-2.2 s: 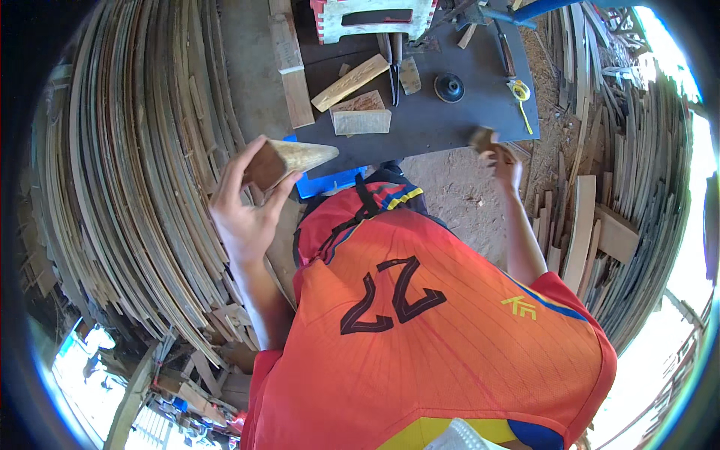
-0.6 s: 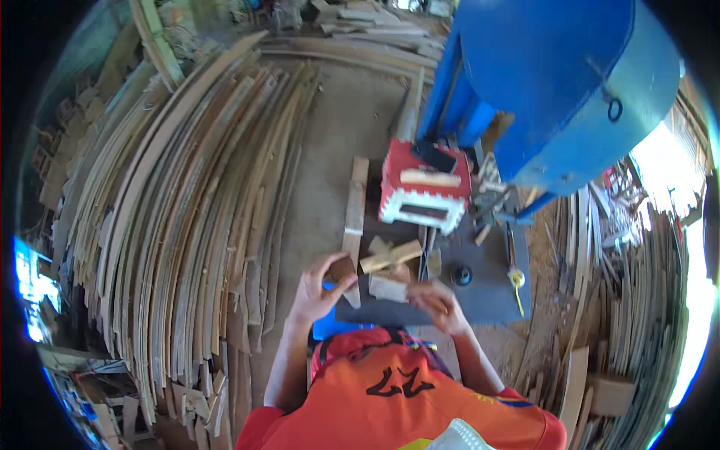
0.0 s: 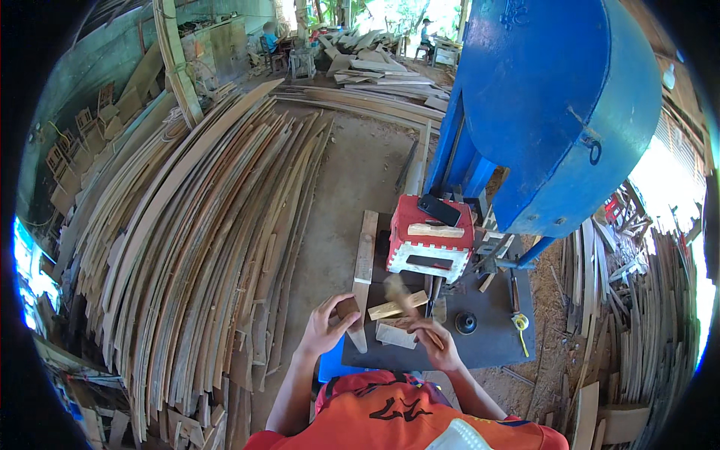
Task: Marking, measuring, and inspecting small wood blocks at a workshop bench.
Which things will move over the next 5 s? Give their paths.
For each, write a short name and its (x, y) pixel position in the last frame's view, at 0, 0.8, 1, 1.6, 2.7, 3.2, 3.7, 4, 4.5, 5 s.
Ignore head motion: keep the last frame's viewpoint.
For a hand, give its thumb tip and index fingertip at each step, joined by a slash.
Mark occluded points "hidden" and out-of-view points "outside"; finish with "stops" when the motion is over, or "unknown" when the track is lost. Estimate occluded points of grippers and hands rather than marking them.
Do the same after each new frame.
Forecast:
wooden-handled paintbrush: (409, 308) (397, 334) (389, 342) (383, 354) (389, 352) (394, 322) (379, 333) (378, 335) (390, 314) (370, 354)
left hand: (358, 317)/(354, 298) (353, 308)/(348, 290) stops
right hand: (413, 345)/(406, 338) (405, 348)/(396, 339) (398, 359)/(386, 352) (395, 358)/(384, 351) (401, 359)/(390, 355) (407, 348)/(399, 342) (400, 357)/(390, 352) (401, 351)/(392, 347) (397, 348)/(390, 342) (395, 366)/(385, 362)

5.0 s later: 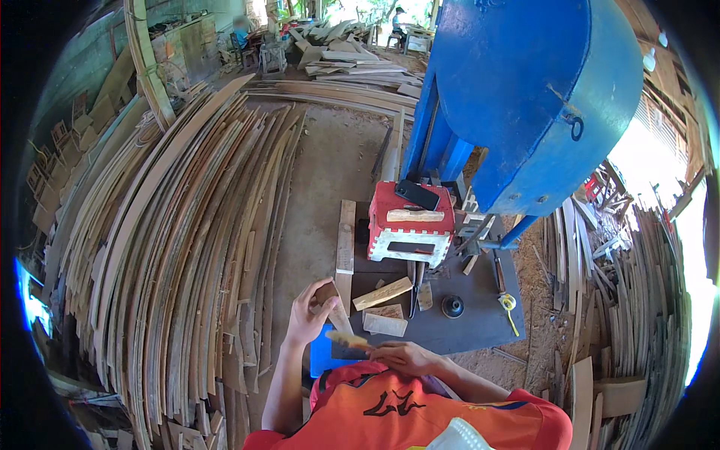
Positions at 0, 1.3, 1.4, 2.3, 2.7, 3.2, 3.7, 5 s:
wooden-handled paintbrush: (360, 344) (375, 341) (370, 334) (360, 343) (355, 355) (384, 306) (358, 342) (372, 331)
right hand: (386, 355)/(375, 352) (392, 347)/(384, 337) (390, 354)/(380, 348) (385, 359)/(377, 352) (382, 364)/(372, 361) (391, 341)/(384, 335) (382, 353)/(375, 346) (391, 346)/(386, 342)

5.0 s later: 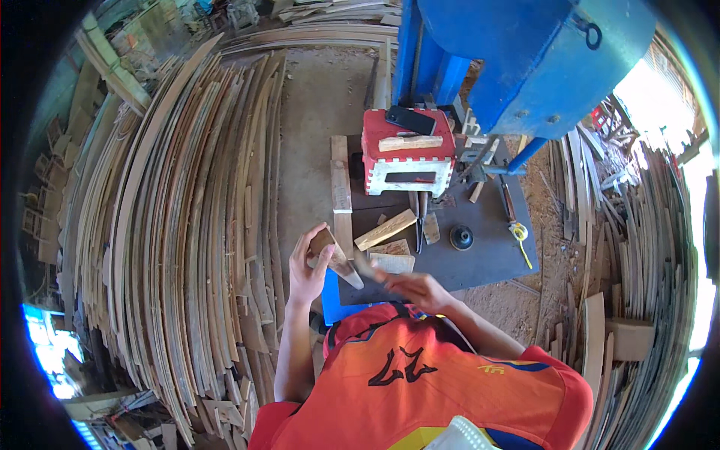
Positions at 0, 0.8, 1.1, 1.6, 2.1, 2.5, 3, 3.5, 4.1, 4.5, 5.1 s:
long tapered wooden leg: (336, 258) (358, 261) (362, 261) (350, 263) (353, 263) (343, 255) (340, 263) (347, 275) (397, 257) (465, 240) (440, 242)
wooden-handled paintbrush: (376, 273) (390, 249) (378, 265) (371, 286) (379, 260) (370, 274) (367, 269) (358, 253) (448, 247) (484, 250) (479, 250)
left hand: (331, 245)/(324, 226) (321, 235)/(316, 217) (327, 227)/(323, 210) (324, 234)/(319, 217) (341, 242)/(333, 222) (340, 253)/(329, 230) (343, 275)/(336, 249) (347, 295)/(338, 263) (378, 280)/(366, 245) (418, 259)/(406, 219) (420, 237)/(410, 221)
right hand: (397, 288)/(392, 284) (390, 279)/(381, 275) (381, 285)/(372, 281) (388, 299)/(377, 291) (396, 286)/(391, 280) (399, 269)/(388, 276) (387, 265)/(379, 274) (385, 267)/(376, 273) (466, 257)/(455, 257) (461, 269)/(471, 266) (436, 277)/(437, 261)

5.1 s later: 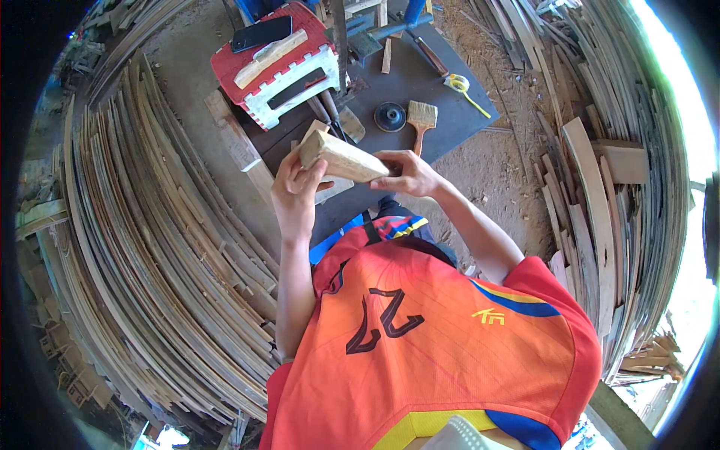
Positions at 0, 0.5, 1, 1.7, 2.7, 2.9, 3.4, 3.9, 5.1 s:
long tapered wooden leg: (347, 159) (452, 98) (429, 88) (439, 98) stops
thin plain wood block: (326, 185) (326, 185) (326, 185) (351, 178) (367, 176) (366, 176) (364, 176) (361, 175) (375, 175)
small wood offcut: hidden hidden hidden (339, 187) (328, 192) (282, 202) (199, 242) hidden hidden
short reddish block with writing: (321, 170) (321, 170) (321, 170) (321, 170) (321, 170) (321, 170) (321, 170) (318, 170) (305, 158)
left hand: (321, 164)/(307, 147) (297, 205)/(299, 205) (306, 224)/(297, 222) (339, 197)/(328, 186) (328, 201)/(319, 196) (288, 208)/(280, 210) (228, 237)/(213, 245) (332, 184)/(320, 166) (309, 173)/(291, 152)
right hand: (374, 187)/(369, 164) (438, 95)/(451, 90) (413, 95)/(422, 77) (374, 176)/(374, 161) (384, 178)/(375, 164) (383, 177)/(373, 163) (380, 174)/(373, 161) (378, 174)/(372, 162) (434, 126)/(445, 119)

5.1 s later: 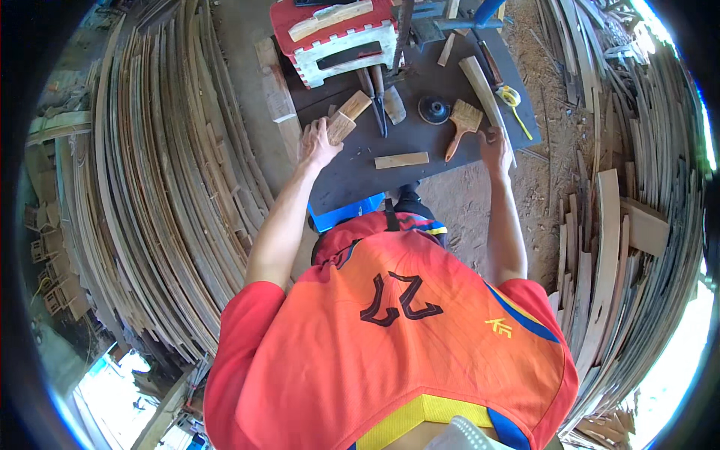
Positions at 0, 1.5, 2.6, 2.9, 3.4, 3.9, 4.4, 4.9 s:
wooden-handled paintbrush: (462, 124) hidden (314, 188) (359, 167) (337, 186) (431, 128) (460, 151) (460, 118)
short reddish block with writing: (338, 127) (284, 244) (266, 236) (266, 236) (273, 230) (297, 167) (344, 120) (347, 151)
left hand: (338, 143)/(325, 118) (296, 244)/(281, 247) (282, 236)/(265, 242) (283, 238)/(265, 240) (287, 234)/(269, 235) (312, 178)/(287, 167) (348, 134)/(332, 111) (353, 164)/(336, 142)
right hand: (473, 131)/(486, 128) (358, 154)/(359, 145) (338, 175)/(336, 175) (363, 168)/(367, 169) (353, 184)/(350, 180) (443, 147)/(442, 138) (462, 171)/(466, 166) (466, 139)/(469, 137)

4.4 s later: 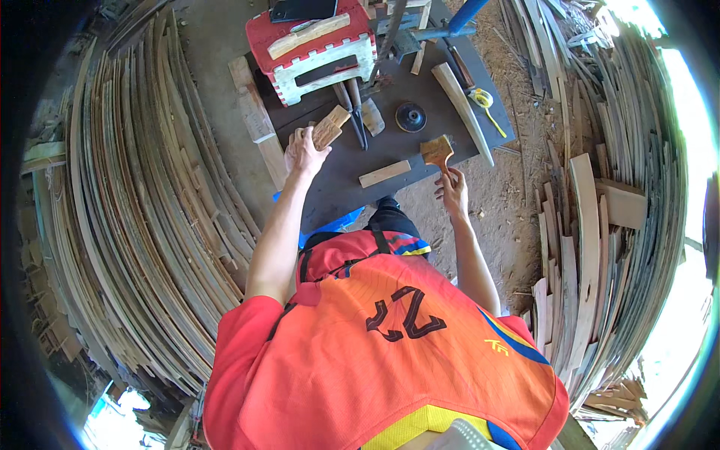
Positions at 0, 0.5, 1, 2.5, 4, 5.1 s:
wooden-handled paintbrush: (440, 156) (437, 125) stops
thin plain wood block: (385, 173) (385, 173) (385, 173) (383, 174) (332, 113) (324, 114)
short reddish block with writing: (323, 135) (331, 164) (326, 184) (307, 172) (288, 142) (288, 142)
long yellowish block with writing: (331, 121) (331, 121) (331, 121) (331, 121) (281, 221) (357, 176)
left hand: (328, 149)/(311, 128) (337, 179)/(318, 158) (334, 197)/(316, 178) (309, 192)/(288, 178) (285, 241)/(270, 234) (346, 189)/(335, 173)
right hand: (443, 175)/(446, 170) (444, 144)/(446, 142) (402, 165)/(403, 148) (397, 180)/(398, 155) (327, 115)/(337, 105) (376, 177)/(373, 162)

